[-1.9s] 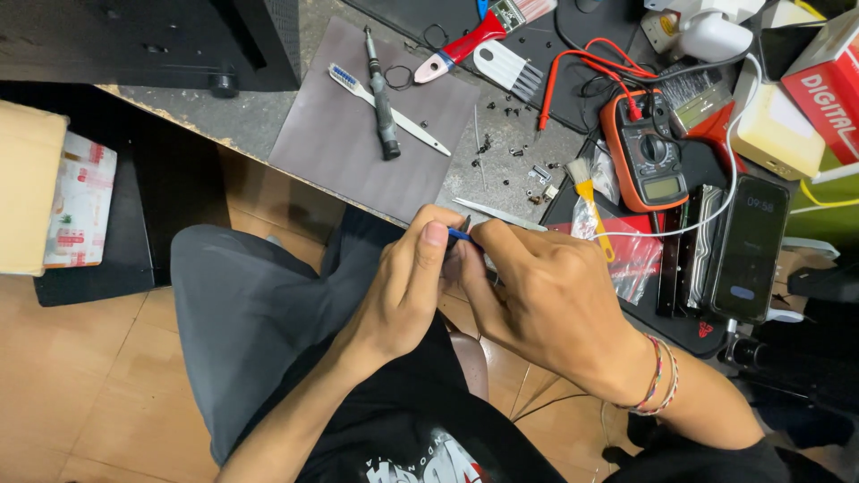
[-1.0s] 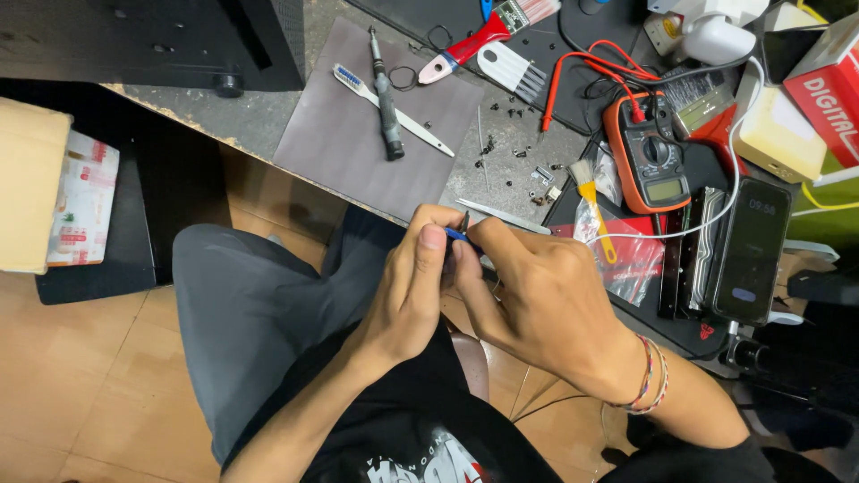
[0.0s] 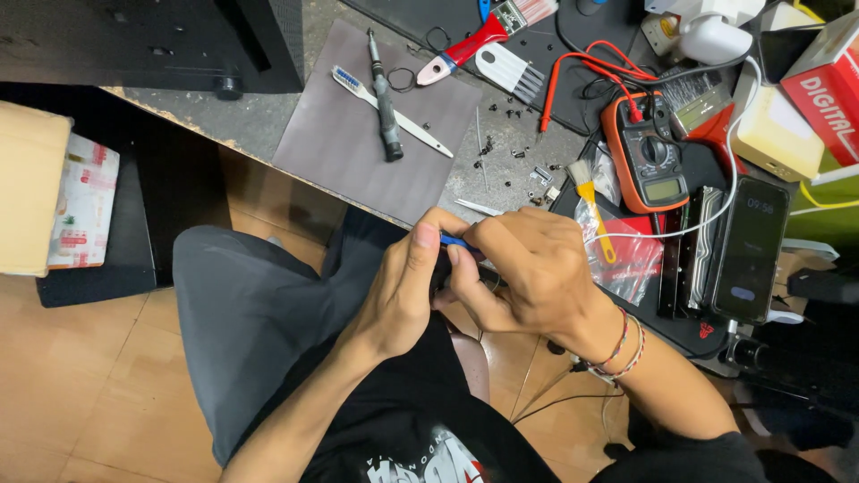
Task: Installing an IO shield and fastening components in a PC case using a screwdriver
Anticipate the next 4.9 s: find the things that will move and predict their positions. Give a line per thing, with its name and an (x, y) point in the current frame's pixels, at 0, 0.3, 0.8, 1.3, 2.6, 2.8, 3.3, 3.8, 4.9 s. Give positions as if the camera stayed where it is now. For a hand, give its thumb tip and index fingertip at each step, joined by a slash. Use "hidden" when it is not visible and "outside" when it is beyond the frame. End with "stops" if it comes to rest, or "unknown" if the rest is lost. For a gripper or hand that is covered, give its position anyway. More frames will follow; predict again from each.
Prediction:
black perforated metal bracket: (442, 266) (440, 263) (453, 245) (457, 271) (441, 290) (438, 288) (412, 237) (383, 226) (261, 251)
blue plastic pry tool: (454, 241) (450, 233) (507, 238) (499, 249) (486, 265) (483, 259) (434, 166) (423, 164) (447, 173)
left hand: (428, 226)/(473, 249) (428, 221)/(476, 238) (433, 242)/(452, 235) (429, 264)/(456, 263) (427, 268)/(441, 288) (421, 257)/(442, 280) (393, 196)/(411, 201) (369, 198)/(384, 189) (238, 306)/(224, 277)
right hand: (461, 246)/(479, 262) (458, 239)/(475, 255) (507, 237)/(543, 261) (498, 252)/(523, 268) (483, 272)/(504, 282) (483, 265)/(501, 279) (448, 177)/(438, 164) (425, 174)/(414, 155) (309, 261)/(289, 226)

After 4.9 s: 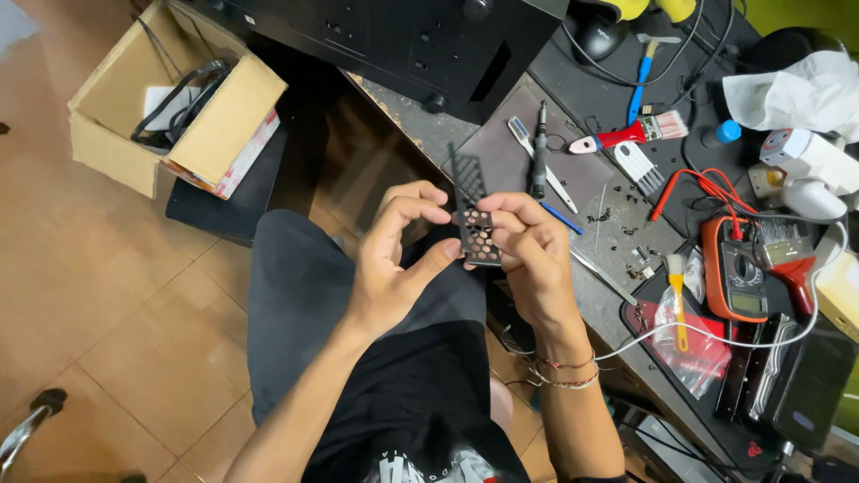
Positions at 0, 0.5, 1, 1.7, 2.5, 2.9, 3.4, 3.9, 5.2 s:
black perforated metal bracket: (472, 211) (488, 180) (475, 181) (413, 167) outside outside outside outside outside
left hand: (456, 240)/(447, 217) (431, 264)/(423, 257) (398, 261)/(390, 260) (333, 225)/(328, 223) outside outside outside outside outside
right hand: (496, 232)/(482, 205) (470, 228)/(501, 207) (442, 225)/(482, 212) (397, 207)/(431, 203) outside outside outside outside outside

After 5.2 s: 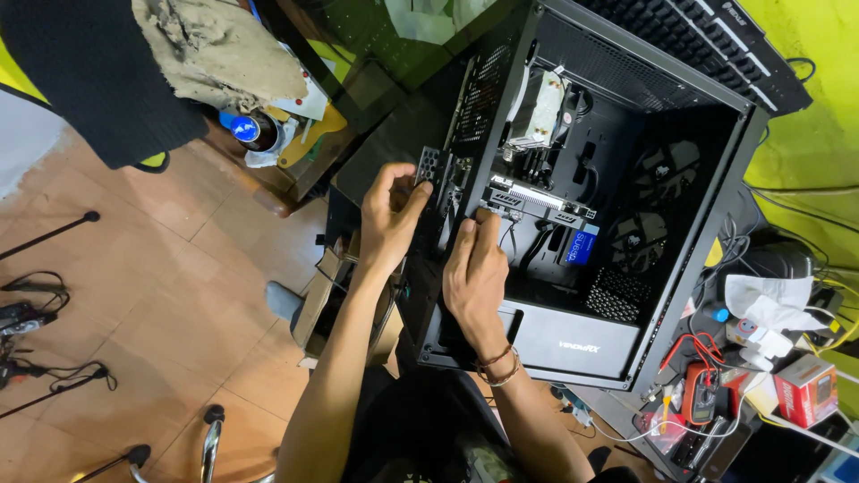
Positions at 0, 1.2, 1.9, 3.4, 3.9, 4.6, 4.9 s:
left hand: (426, 187)/(418, 170) (417, 217)/(430, 194) (424, 215)/(419, 178) (420, 214)/(415, 177) (416, 216)/(409, 178) (409, 233)/(411, 213) (403, 229)/(408, 211)
right hand: (472, 224)/(467, 224) (472, 226)/(465, 222) (470, 224)/(465, 221) (471, 222)/(465, 223) (474, 223)/(465, 224) (457, 238)/(436, 230) (473, 261)/(469, 261)

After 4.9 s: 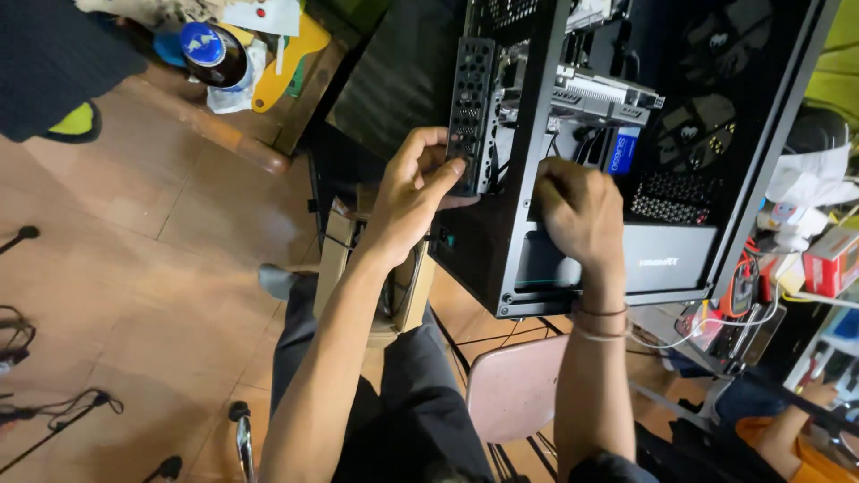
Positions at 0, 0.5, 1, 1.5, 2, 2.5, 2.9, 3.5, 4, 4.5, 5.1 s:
left hand: (458, 165)/(457, 140) (455, 160)/(458, 140) (457, 167)/(459, 157) (459, 166)/(453, 172) (448, 165)/(446, 164) (452, 169)/(450, 167) (461, 172)/(459, 176) (453, 164)/(456, 169) (451, 165)/(469, 169) (446, 165)/(460, 178) (448, 169)/(462, 176)
right hand: (543, 191)/(537, 193) (549, 180)/(542, 170) (553, 180)/(542, 177) stops

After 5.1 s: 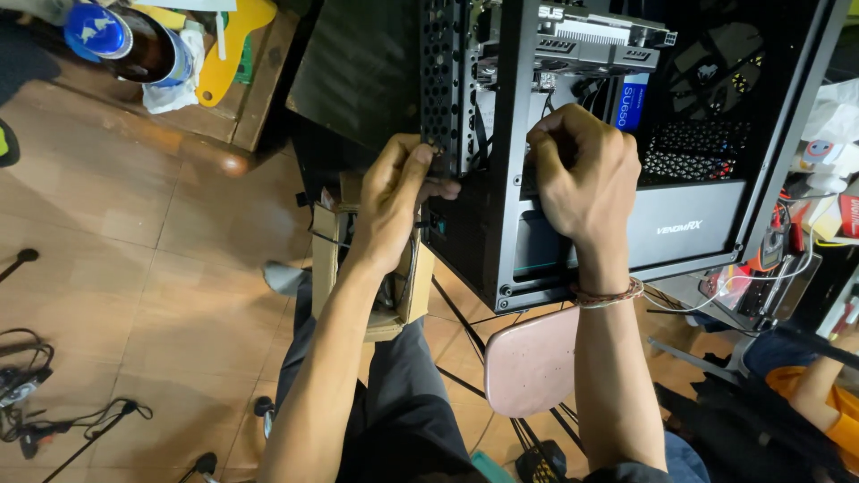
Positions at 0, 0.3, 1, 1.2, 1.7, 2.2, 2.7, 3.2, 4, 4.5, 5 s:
black perforated metal bracket: (442, 86) (443, 87) (440, 85) (444, 84) (451, 79) (462, 78) (449, 77) (479, 80) (478, 82) (479, 66) (478, 73)
left hand: (421, 150)/(439, 156) (427, 151)/(443, 154) (443, 167)/(435, 163) (444, 167)/(431, 164) (453, 159)/(439, 160) (468, 148)/(456, 163) (450, 151)/(455, 168) (475, 152)/(465, 137) (476, 110)/(459, 83) (476, 67)/(473, 63) outside

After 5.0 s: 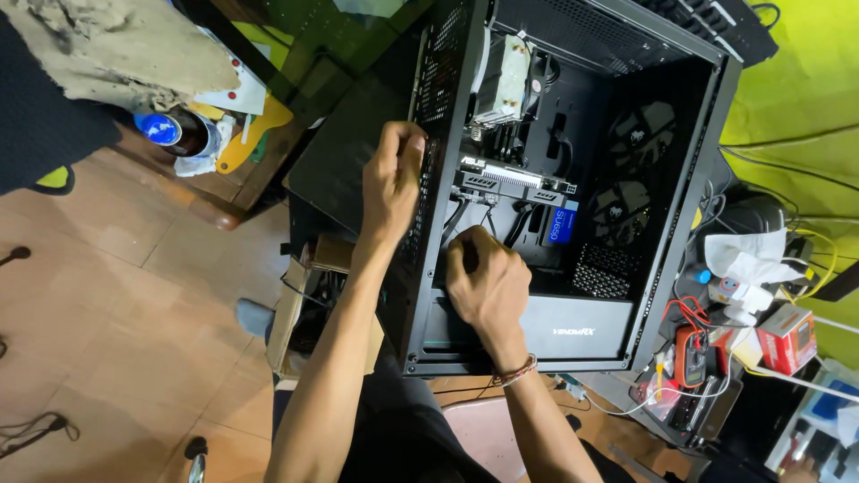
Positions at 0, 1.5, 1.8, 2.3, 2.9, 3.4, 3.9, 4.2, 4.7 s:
left hand: (414, 142)/(423, 143) (392, 232)/(406, 204) (390, 236)/(402, 203) (375, 236)/(395, 209) (386, 241)/(399, 211) (491, 312)/(468, 315) (700, 392)/(697, 384) (744, 433)/(743, 427) (705, 415)/(704, 412)
right hand: (456, 249)/(461, 254) (447, 245)/(449, 244) (442, 245)/(449, 244) (439, 240)/(449, 253) (438, 243)/(450, 253) (480, 242)/(483, 244) (680, 356)/(690, 344) (667, 357)/(670, 354) (643, 346)/(650, 344)

